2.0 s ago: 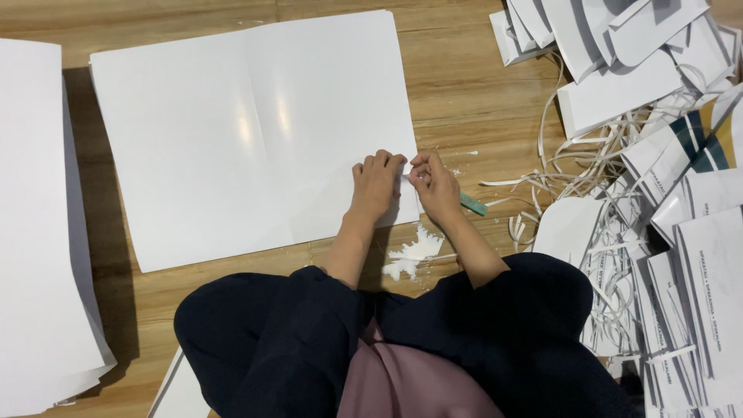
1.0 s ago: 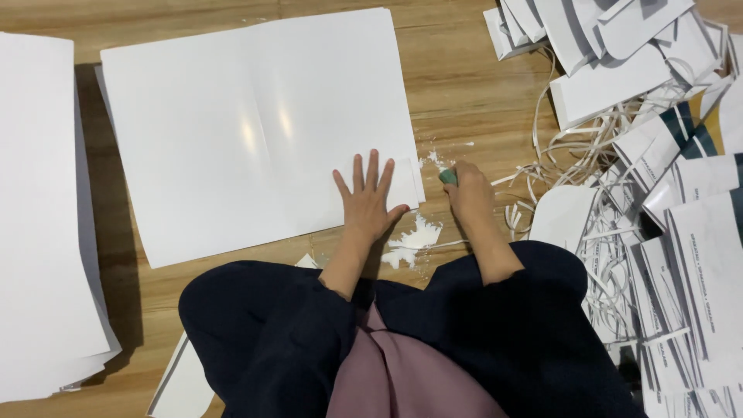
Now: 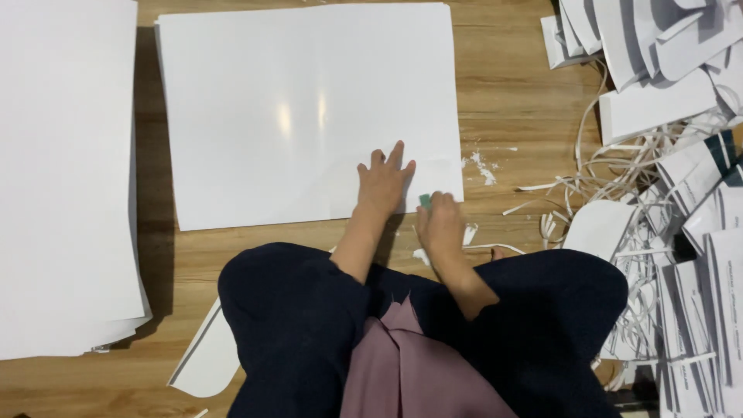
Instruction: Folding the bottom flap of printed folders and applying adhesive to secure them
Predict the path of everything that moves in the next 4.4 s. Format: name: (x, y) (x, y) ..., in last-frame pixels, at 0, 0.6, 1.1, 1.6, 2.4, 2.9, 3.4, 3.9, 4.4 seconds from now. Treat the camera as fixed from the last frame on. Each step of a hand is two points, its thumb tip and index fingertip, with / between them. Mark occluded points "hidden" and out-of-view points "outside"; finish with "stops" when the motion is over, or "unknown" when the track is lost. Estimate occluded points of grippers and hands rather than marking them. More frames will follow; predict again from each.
small green creasing tool: (426, 202) (455, 205) (518, 224) stops
printed white folder: (311, 115) (311, 115) (322, 120) (325, 117) (364, 92) (368, 101) (361, 92) (354, 99) (351, 94)
left hand: (400, 178)/(414, 167) (281, 161)/(249, 142) (209, 215)/(190, 218) (217, 213)/(209, 207) (313, 189)/(314, 190) (311, 199)/(308, 185) (308, 192)/(302, 181) (300, 191)/(293, 179) (331, 187)/(320, 148)
right hand: (422, 208)/(430, 203) (446, 215)/(453, 202) (440, 200)/(461, 197) (467, 166)/(483, 164) (336, 210)/(328, 201) (393, 155)/(413, 113) (386, 147)/(398, 105) (383, 146)/(392, 107) (378, 149)/(386, 110)

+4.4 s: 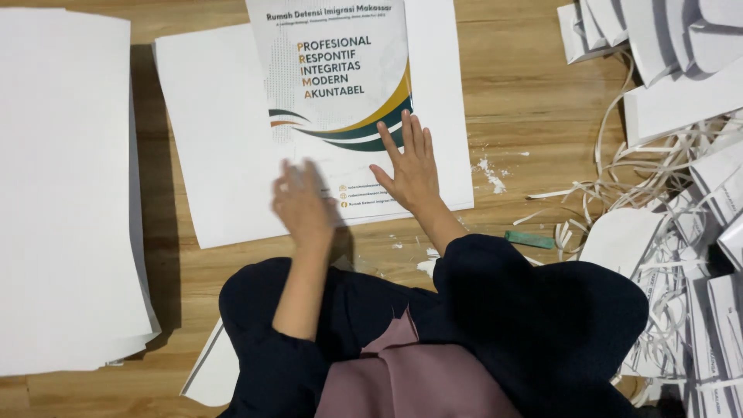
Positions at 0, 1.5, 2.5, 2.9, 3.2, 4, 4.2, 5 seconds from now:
printed white folder: (341, 104) (342, 112) outside outside outside hidden hidden hidden
bunch of white pocket flaps: hidden hidden outside outside outside (352, 252) (266, 260) outside
left hand: (322, 204)/(309, 165) (369, 212)/(375, 152) (336, 200)/(300, 167) (337, 200)/(301, 164) (338, 199)/(302, 161) (244, 218)/(289, 198) (138, 276)/(196, 245) (88, 272)/(112, 246)
right hand: (371, 162)/(378, 121) (415, 199)/(448, 150) outside (654, 40)/outside (704, 23)/outside (401, 293)/(375, 298) (284, 311)/(253, 324) (394, 209)/(381, 188)

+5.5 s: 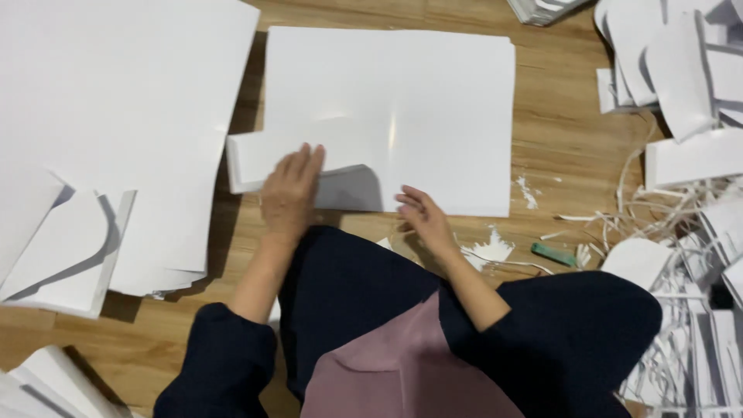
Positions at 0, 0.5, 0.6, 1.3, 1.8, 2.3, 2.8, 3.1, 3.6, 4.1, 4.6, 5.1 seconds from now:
printed white folder: (390, 121) (390, 121) (390, 121) (355, 104) (340, 100) (365, 113) (369, 113) (384, 118) (378, 118) (415, 130) stops
thin stack of unfolded folders: hidden hidden hidden (411, 111) (401, 102) (407, 107) (414, 115) (424, 147) hidden hidden hidden hidden
white pocket flap with rounded corner: (296, 159) (425, 187) (388, 161) (308, 135) (308, 135) (308, 135) (308, 135) (308, 135) (308, 135) (308, 135) (361, 163) (482, 182)
left hand: (313, 171)/(323, 152) (395, 205)/(376, 191) (373, 192)/(346, 184) (358, 148)/(387, 143) (357, 166)/(354, 165) (376, 123)/(385, 126) (391, 124)/(406, 125) (386, 132)/(401, 129) (437, 185)/(425, 160) (252, 164)/(226, 135) (373, 207)/(380, 194) (367, 169)/(367, 173)
right hand: (402, 207)/(404, 196) (468, 186)/(468, 183) (484, 188)/(500, 184) (358, 178)/(365, 156) (333, 188)/(335, 165) (373, 162)/(407, 124) (418, 158)/(419, 123) (437, 149)/(424, 130) (493, 172)/(507, 159) (519, 172)/(535, 155) (433, 228)/(433, 199) (529, 202)/(526, 199)

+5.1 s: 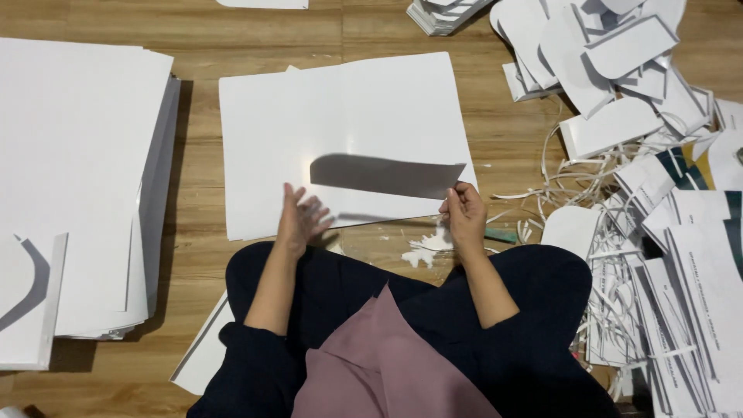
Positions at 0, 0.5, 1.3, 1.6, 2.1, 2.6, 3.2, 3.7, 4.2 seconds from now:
white pocket flap with rounded corner: (389, 176) (403, 162) (398, 170) (358, 176) (365, 184) (360, 184) (363, 173) (374, 185) (443, 138)
left hand: (295, 183)/(304, 189) (341, 210)/(345, 209) (361, 214)/(366, 220) (367, 224)/(364, 231) (365, 227)/(367, 232) (366, 225)/(368, 230) (364, 226)/(366, 230) (365, 220)/(368, 226) (398, 211)/(397, 192)
right hand: (451, 190)/(447, 188) (435, 209)/(425, 211) (387, 230)/(388, 227) (376, 232)/(377, 228) (374, 243)/(373, 239) (374, 238)/(374, 237) (401, 217)/(405, 217) (670, 245)/(693, 231) (484, 158)/(487, 158)

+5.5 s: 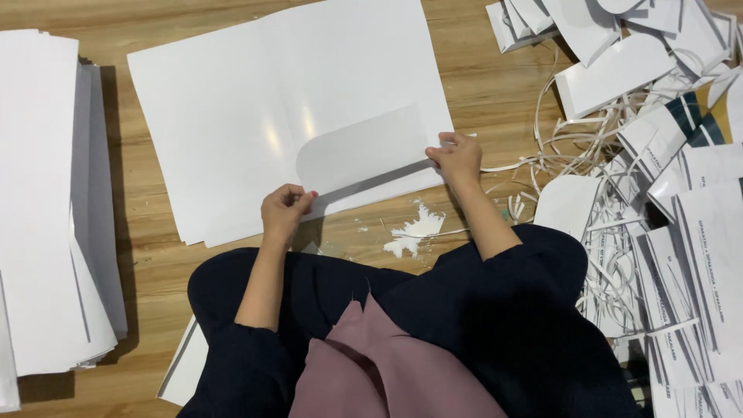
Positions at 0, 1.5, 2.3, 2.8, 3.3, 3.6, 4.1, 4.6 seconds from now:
white pocket flap with rounded corner: (366, 149) (372, 163) (375, 161) (374, 162) (375, 162) (375, 161) (368, 162) (353, 166)
left hand: (314, 195)/(309, 195) (325, 200)/(319, 205) (322, 198)/(318, 203) (322, 197)/(317, 203) (321, 198)/(318, 203) (322, 197)/(318, 203) (313, 197)/(308, 200) (383, 175)/(373, 146)
right hand: (429, 149)/(438, 140) (437, 162)/(436, 162) (437, 165)/(438, 164) (438, 165)/(438, 165) (438, 165)/(439, 166) (439, 165)/(439, 165) (431, 168)/(430, 167) (420, 171)/(428, 170)

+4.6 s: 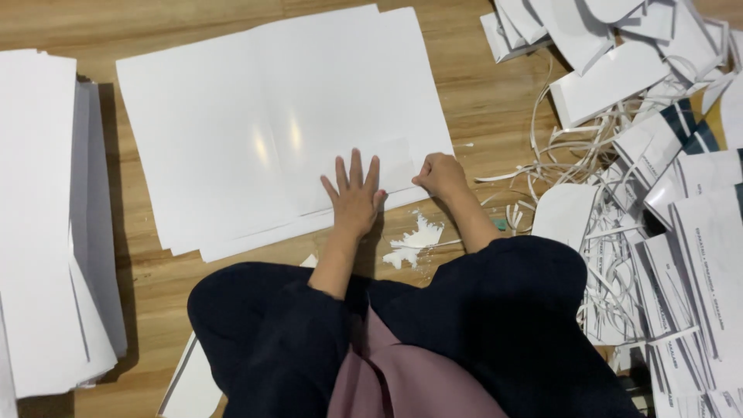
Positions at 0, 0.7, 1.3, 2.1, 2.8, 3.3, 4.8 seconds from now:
small green creasing tool: (498, 224) (443, 191) (407, 162) (408, 265) stops
printed white folder: (269, 129) (269, 129) (269, 129) (269, 129) (312, 140) (307, 135) (299, 115)
left hand: (381, 185)/(372, 156) (383, 192)/(382, 161) (379, 178)/(378, 162) (225, 189)/(179, 184) (255, 204)/(250, 204) (290, 198)/(294, 200) (266, 213)/(262, 209)
right hand: (419, 179)/(426, 178) (442, 205)/(440, 188) (404, 168)/(408, 157) (390, 215)/(402, 206) (498, 135)/(511, 125) (315, 226)/(300, 209) (343, 174)/(351, 132)

